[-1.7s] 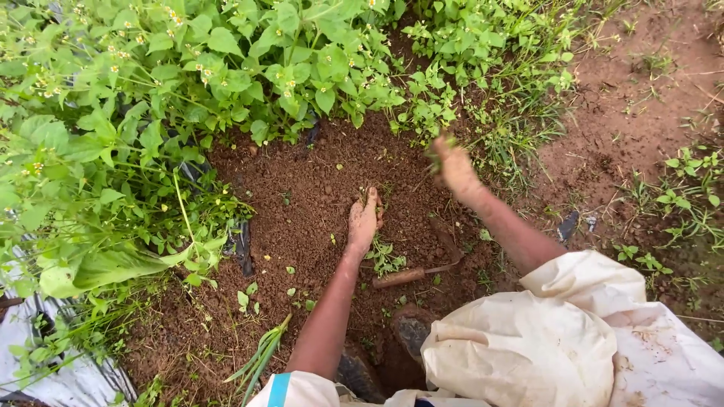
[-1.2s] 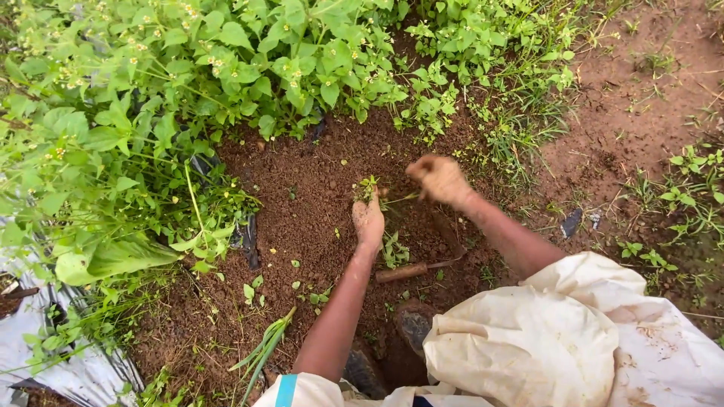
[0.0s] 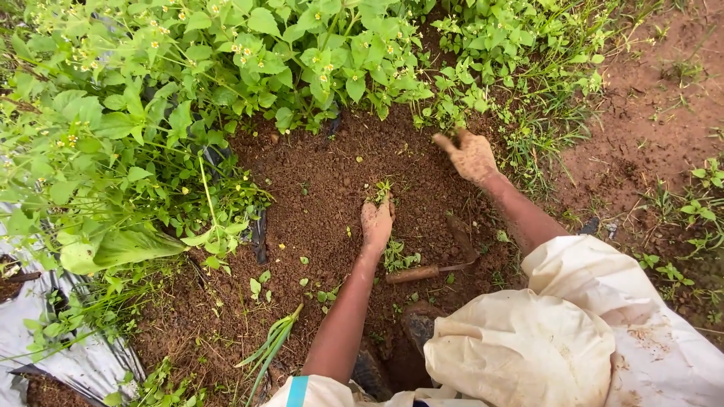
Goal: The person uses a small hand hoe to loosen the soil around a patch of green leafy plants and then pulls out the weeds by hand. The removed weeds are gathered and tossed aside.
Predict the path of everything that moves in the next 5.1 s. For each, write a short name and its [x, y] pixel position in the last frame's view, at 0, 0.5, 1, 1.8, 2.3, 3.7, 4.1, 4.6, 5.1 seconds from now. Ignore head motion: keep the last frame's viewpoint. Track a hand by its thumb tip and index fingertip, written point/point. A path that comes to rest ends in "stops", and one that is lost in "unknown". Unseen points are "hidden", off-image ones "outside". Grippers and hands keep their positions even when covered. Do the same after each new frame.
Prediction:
long-stemmed leafy weed: [450, 99] [450, 99] [450, 99] [450, 99] [450, 99] [450, 99] [445, 88] [455, 95] [413, 138]
right hand: [436, 133]/[448, 142] [513, 101]/[507, 123] [457, 172]/[463, 184] [460, 153]/[460, 141] [446, 142]/[463, 125] [461, 106]/[472, 109] [459, 89]/[458, 102] [465, 98]/[470, 106] [424, 121]/[432, 132]

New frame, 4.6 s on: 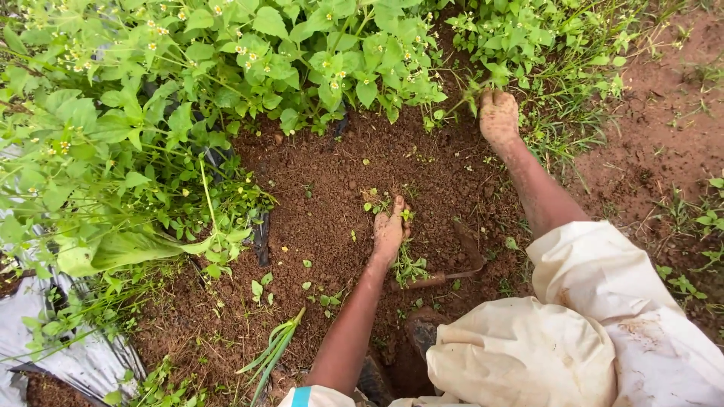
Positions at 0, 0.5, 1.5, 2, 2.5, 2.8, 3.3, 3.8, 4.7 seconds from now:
bunch of small weeds: [402, 239] [401, 237] [402, 236] [402, 236] [402, 238] [400, 238] [410, 236] [395, 213] [137, 395]
long-stemmed leafy weed: [466, 97] [421, 142] [404, 138] [434, 171] [511, 194] [491, 168] [448, 205] hidden hidden
left hand: [401, 198]/[411, 216] [401, 196]/[410, 215] [401, 196]/[410, 213] [401, 199]/[410, 215] [399, 197]/[409, 214] [397, 197]/[407, 213] [404, 192]/[415, 211] [412, 168]/[396, 187] [193, 382]/[163, 363]
right hand: [476, 101]/[480, 108] [433, 124]/[440, 135] [416, 125]/[420, 136] [441, 149]/[436, 139] [502, 163]/[508, 176] [490, 148]/[487, 153] [452, 185]/[452, 190] [418, 210]/[401, 180] [410, 287]/[395, 273]

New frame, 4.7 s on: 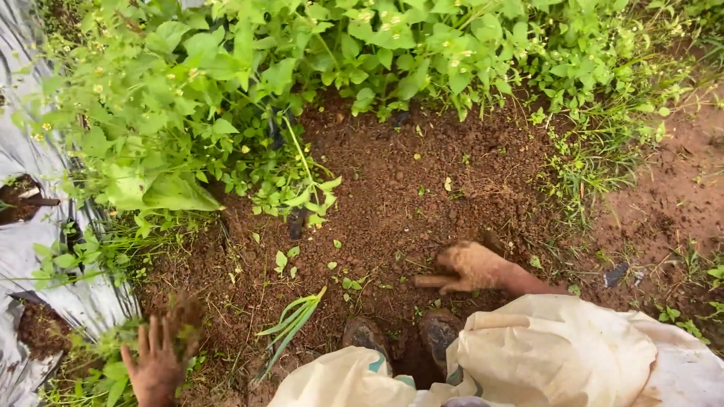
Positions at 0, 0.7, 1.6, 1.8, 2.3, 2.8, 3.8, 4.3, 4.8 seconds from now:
bunch of small weeds: [141, 345] [140, 360] [140, 360] [140, 360] [140, 360] [140, 360] [140, 360] hidden hidden
bunch of leafy weeds with roots: hidden hidden [484, 133] [474, 133] [479, 156] [488, 161] [437, 193] [446, 183] [453, 177]
left hand: [198, 343]/[171, 318] [228, 270]/[235, 239] [416, 210]/[399, 201] [440, 160]/[419, 177] [447, 134]/[440, 144] [451, 146]/[463, 147] [426, 152]/[436, 156] [450, 133]/[440, 147] [434, 130]/[444, 143]
right hand: [441, 287]/[426, 272] [490, 167]/[490, 163] [455, 154]/[451, 155] [453, 157]/[449, 160] [466, 180]/[463, 184] [513, 159]/[499, 165] [456, 150]/[447, 143] [467, 150]/[470, 148] [472, 121]/[480, 130]

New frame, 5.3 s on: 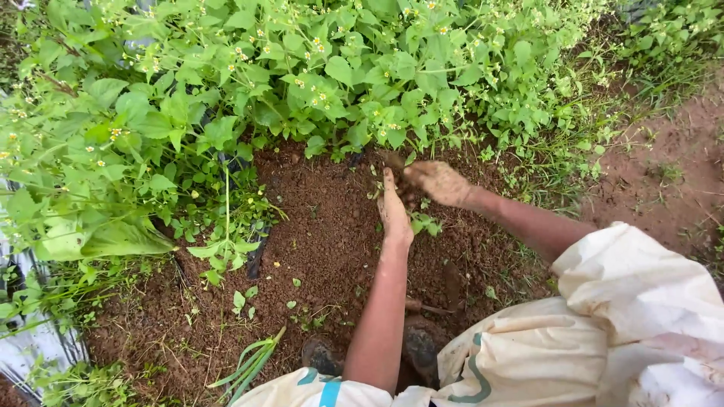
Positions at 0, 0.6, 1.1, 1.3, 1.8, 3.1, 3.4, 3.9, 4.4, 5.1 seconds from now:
bunch of leafy weeds with roots: [413, 213] [416, 215] [393, 197] hidden hidden [433, 220] [437, 206] [425, 207] [423, 201] [417, 204]
left hand: [389, 167]/[389, 183] [389, 172]/[398, 184] [373, 172]/[394, 172] [389, 164]/[399, 164] [393, 151]/[397, 160] [375, 139]/[397, 143] [370, 137]/[390, 140] [403, 174]/[409, 174] [392, 172]/[392, 171] [388, 137]/[377, 150]
right hand: [405, 180]/[411, 172] [394, 197]/[386, 183] [417, 165]/[401, 149] [418, 161]/[409, 147] [401, 158]/[394, 158] [427, 190]/[424, 186] [449, 149]/[443, 154] [398, 147]/[407, 164] [385, 148]/[389, 147] [383, 150]/[388, 156]

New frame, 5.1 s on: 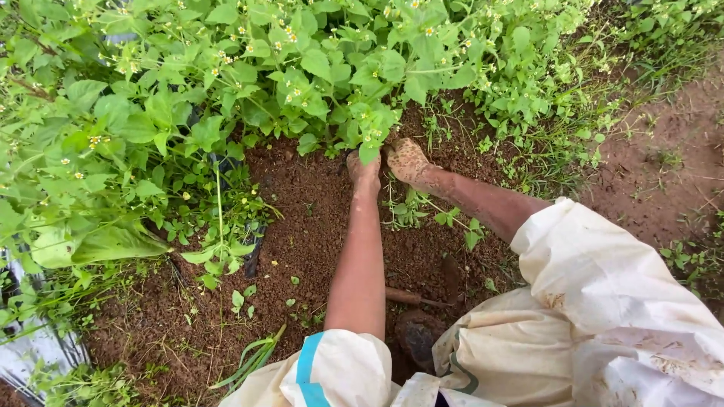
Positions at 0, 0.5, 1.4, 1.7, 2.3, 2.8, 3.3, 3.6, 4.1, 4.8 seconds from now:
small hand hoe with wooden handle: [425, 301] [425, 301] [420, 296] [455, 242] [432, 187] [432, 163] [407, 168] [403, 171] [404, 172] [409, 159]
bunch of leafy weeds with roots: [413, 207] [398, 227] [378, 229] [374, 230] [383, 231] [389, 235] stops
left hand: [382, 137]/[372, 150] [376, 149]/[380, 156] [369, 164]/[376, 177] [364, 170]/[377, 182] [371, 171]/[379, 183] [381, 175]/[379, 181] [378, 176]/[378, 183] [379, 174]/[378, 179] [381, 177]/[379, 175] [380, 185]/[381, 188]
right hand: [376, 151]/[383, 157] [386, 165]/[385, 168] [422, 314]/[427, 298] [441, 263]/[430, 261] [444, 192]/[436, 180] [423, 178]/[431, 191] [413, 183]/[415, 178] [404, 177]/[412, 181] [405, 180]/[411, 185] [414, 181]/[410, 177]

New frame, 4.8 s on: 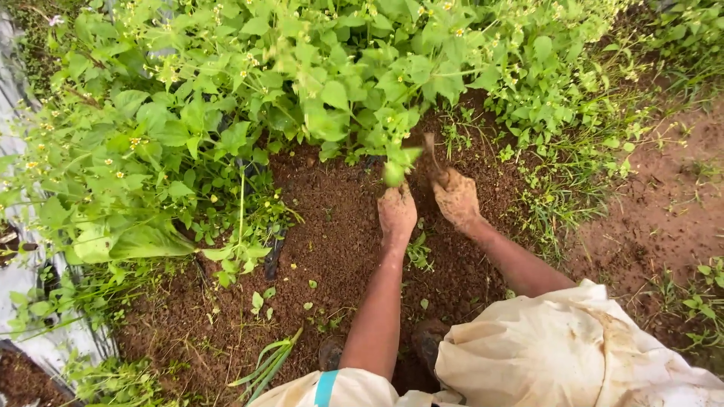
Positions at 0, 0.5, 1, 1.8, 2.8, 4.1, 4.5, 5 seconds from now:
small hand hoe with wooden handle: [436, 165] [483, 171] [500, 161] [478, 183] [509, 175] [422, 116] [431, 182] [410, 167]
bunch of leafy weeds with roots: [414, 241] [435, 248] [470, 233] [453, 249] [403, 228] [419, 225] hidden hidden
left hand: [407, 190]/[407, 193] [413, 195]/[422, 200] [465, 196]/[470, 208] [415, 197]/[416, 206] [428, 205]/[422, 204] [366, 157]/[372, 173] [354, 166]/[360, 164] [355, 159]/[357, 162]
right hand: [441, 187]/[436, 183] [459, 180]/[466, 190] [478, 173]/[483, 184] [456, 194]/[456, 196] [486, 176]/[496, 186] [431, 134]/[443, 150] [409, 195]/[408, 207] [399, 193]/[404, 191]

